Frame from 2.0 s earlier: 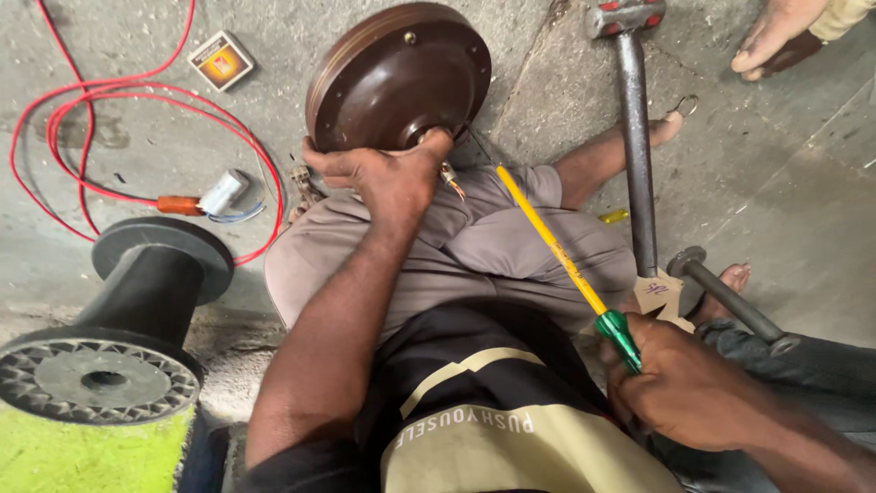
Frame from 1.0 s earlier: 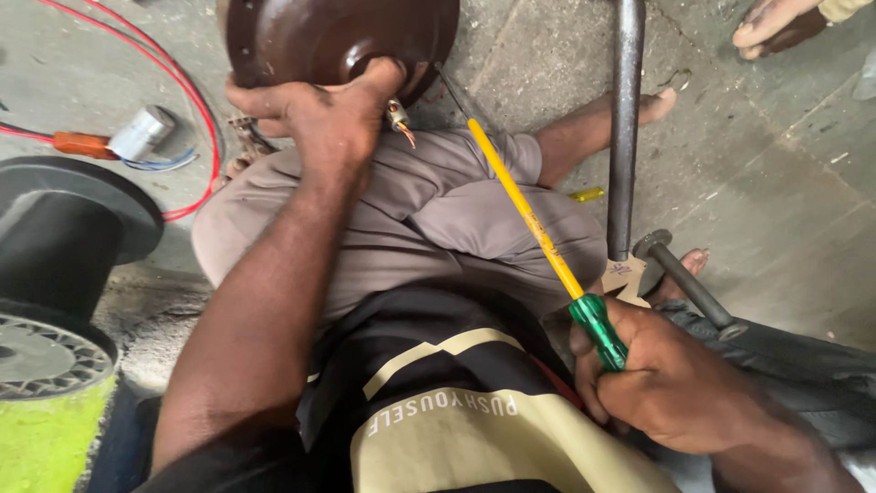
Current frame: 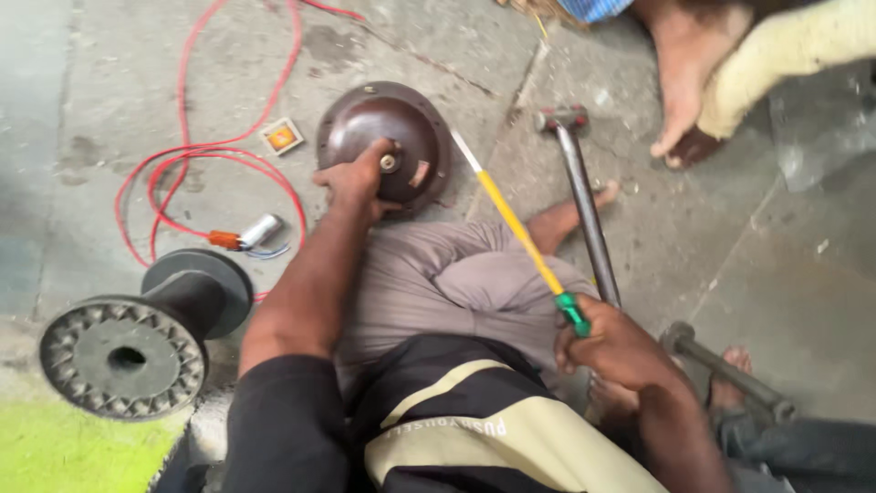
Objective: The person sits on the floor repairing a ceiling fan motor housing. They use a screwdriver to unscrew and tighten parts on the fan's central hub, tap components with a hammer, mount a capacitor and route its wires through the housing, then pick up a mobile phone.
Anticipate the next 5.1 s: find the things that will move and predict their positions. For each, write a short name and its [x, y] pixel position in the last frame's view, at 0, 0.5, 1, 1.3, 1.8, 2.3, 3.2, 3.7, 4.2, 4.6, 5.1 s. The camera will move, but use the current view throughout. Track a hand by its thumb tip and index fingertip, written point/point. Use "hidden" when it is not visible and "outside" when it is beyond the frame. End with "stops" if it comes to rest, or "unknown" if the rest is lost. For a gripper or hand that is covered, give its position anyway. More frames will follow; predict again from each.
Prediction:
brown ceiling fan motor housing: [383, 148] [387, 141] [353, 142] [349, 138] [374, 149] [388, 144] [387, 144] [385, 143] [383, 141] [382, 138] [391, 140]
long yellow screwdriver with green handle: [524, 238] [473, 97] [456, 109] stops
small yellow tester screwdriver: [581, 278] [581, 278] [581, 278] [581, 278] [581, 278] [535, 259] [399, 200] [385, 203] [398, 178] [385, 164] [415, 200]
left hand: [388, 136]/[317, 182] [369, 162]/[329, 153] [343, 169]/[326, 146] [339, 163]/[332, 150] [375, 153]/[345, 116] [391, 126]/[384, 117] [390, 122]/[391, 119] [393, 122]/[396, 121] [391, 126]/[395, 121] [375, 102]/[393, 95] [425, 99]/[439, 138]
right hand: [571, 355]/[557, 327] [488, 177]/[505, 148] [502, 345]/[504, 339] [515, 336]/[520, 333] [572, 264]/[587, 275] unknown

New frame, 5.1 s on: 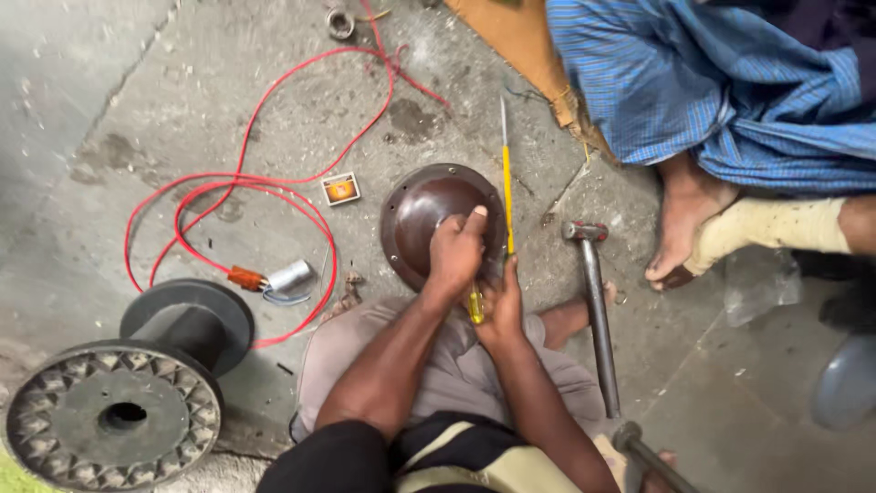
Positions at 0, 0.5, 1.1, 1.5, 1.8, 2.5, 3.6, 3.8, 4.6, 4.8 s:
brown ceiling fan motor housing: [441, 222] [482, 263] [470, 193] [450, 196] [440, 199] [437, 203] [450, 223] [436, 229] [404, 290] [452, 256]
small yellow tester screwdriver: [475, 299] [462, 362] [485, 277] [473, 284] [464, 286] [458, 289] [447, 315] [445, 319] [457, 413] [491, 351]
black plastic spool: [144, 386] [144, 386] [144, 386] [144, 386] [144, 386] [144, 386] [62, 274] outside hidden hidden
left hand: [489, 196]/[487, 231] [549, 287]/[537, 304] [519, 174]/[518, 206] [499, 172]/[496, 198] [486, 174]/[484, 198] [482, 180]/[476, 206] [504, 213]/[500, 243] [483, 189]/[478, 217] [418, 220]/[411, 239] [479, 182]/[470, 200]
right hand: [516, 233]/[465, 242] [357, 291]/[386, 287] [626, 338]/[612, 345] [598, 398]/[584, 394] [596, 397]/[582, 394] [592, 405]/[578, 400] [315, 270]/[317, 255] [637, 149]/[640, 145] [467, 244]/[461, 237] [490, 240]/[476, 214]

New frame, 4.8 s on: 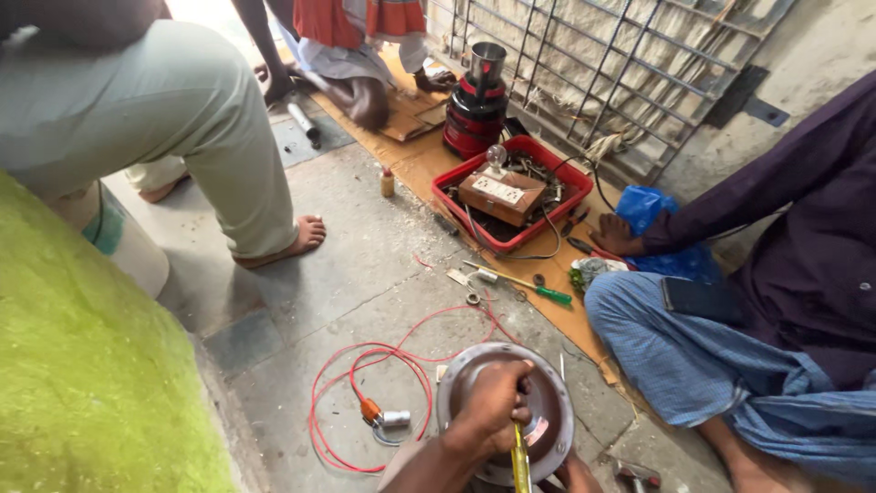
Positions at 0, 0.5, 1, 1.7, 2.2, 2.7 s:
small yellow tester screwdriver: [520, 459] outside [524, 486] outside outside outside
left hand: [527, 361]/[521, 371] [537, 392]/[540, 409] [510, 411]/[520, 415] [525, 440]/[511, 415] [531, 470]/[517, 399] [514, 428]/[517, 411]
right hand: [535, 416]/[531, 412] [555, 457]/[493, 470] outside outside outside outside

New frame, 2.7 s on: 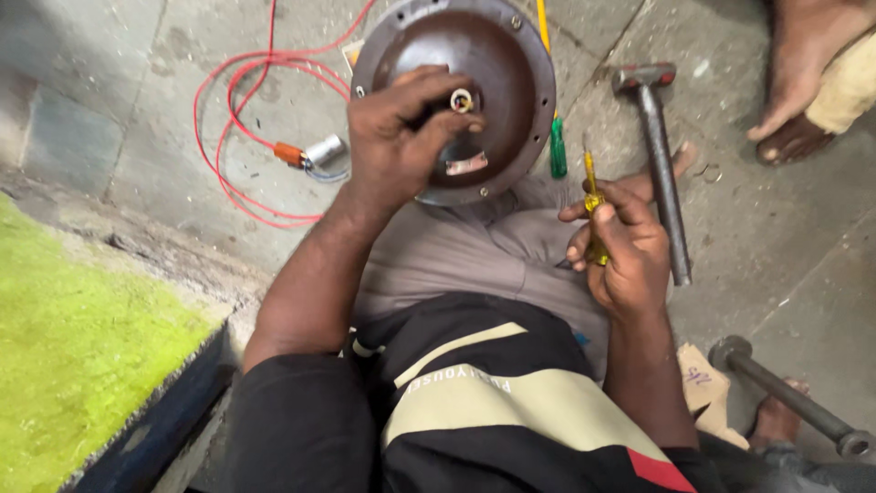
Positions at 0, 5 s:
small yellow tester screwdriver: [594, 203] [455, 215]
right hand: [601, 212]/[592, 183] [462, 177]/[443, 182]

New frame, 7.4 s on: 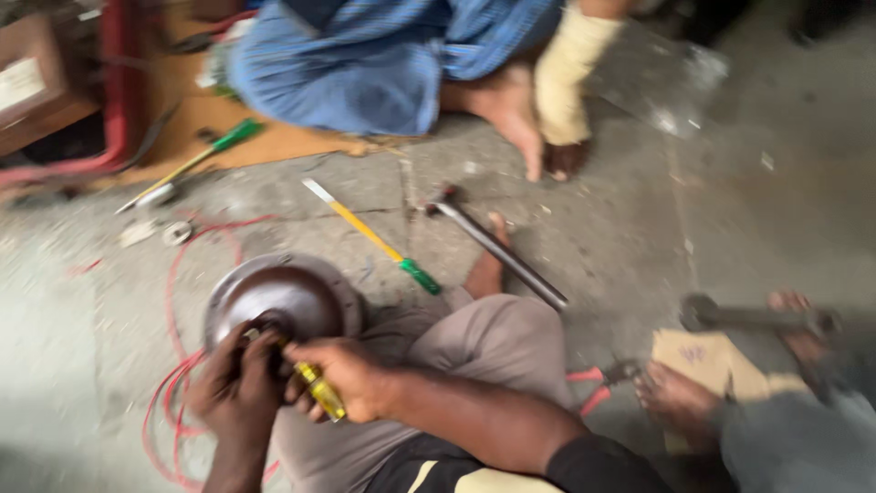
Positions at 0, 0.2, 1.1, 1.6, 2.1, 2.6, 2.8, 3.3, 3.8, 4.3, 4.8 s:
brown ceiling fan motor housing: [282, 322] [283, 319] [272, 324] [273, 323] [271, 325] [272, 324] [273, 324] [265, 328] [275, 323] [283, 334] [280, 333]
small yellow tester screwdriver: [315, 383] [288, 345] [322, 315] [285, 323] [285, 311] [320, 291] [350, 308] [340, 306] [351, 326] [376, 288] [332, 306]
left hand: [257, 338]/[250, 323] [249, 343]/[247, 328] [256, 351]/[249, 332] [264, 336]/[259, 322] [270, 333]/[259, 316] [287, 333]/[260, 317] [262, 335]/[258, 322] [265, 348]/[252, 323] [280, 330]/[263, 318] [291, 337]/[262, 319] [289, 339]/[264, 321]
right hand: [290, 348]/[288, 369] [292, 355]/[293, 354] [308, 335]/[304, 322] [277, 328]/[290, 317] [289, 316]/[294, 307] [309, 310]/[304, 301] [320, 287]/[320, 279] [290, 313]/[298, 318] [306, 330]/[319, 341] [367, 286]/[353, 268] [342, 317]/[329, 298]

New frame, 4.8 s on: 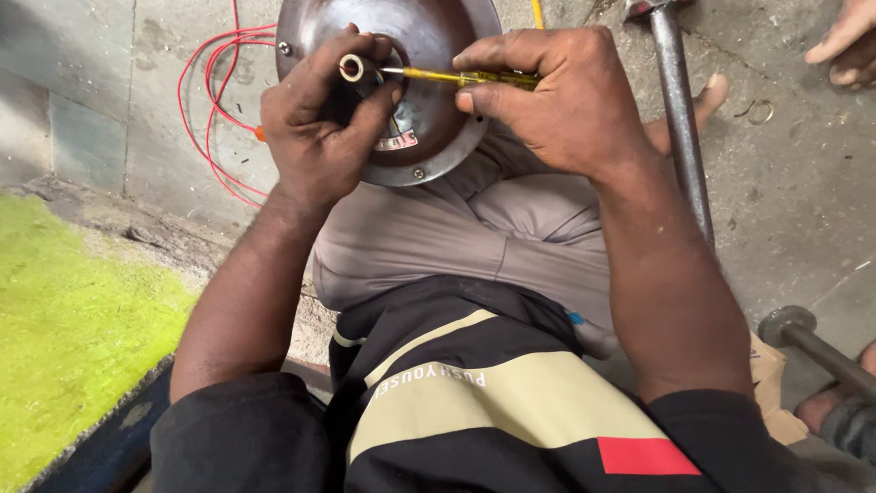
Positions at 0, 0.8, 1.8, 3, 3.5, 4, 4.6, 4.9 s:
brown ceiling fan motor housing: [390, 75] [390, 65] [425, 115] [414, 80] [373, 47] [422, 34] stops
small yellow tester screwdriver: [465, 78] [430, 106] [396, 174] [336, 123] [329, 60] [671, 63] [676, 89] [665, 129]
left hand: [388, 88]/[372, 42] [357, 86]/[366, 46] [325, 87]/[332, 87] [305, 88]/[293, 68] [292, 41]/[264, 9] [275, 147]/[270, 129] [362, 254]/[356, 246] [394, 125]/[391, 121]
right hand: [468, 102]/[467, 64] [441, 132]/[438, 102] [408, 142]/[377, 164] [318, 122]/[333, 111] [339, 66]/[342, 76] [643, 54]/[658, 26] [631, 68]/[638, 66] [637, 85]/[632, 76]

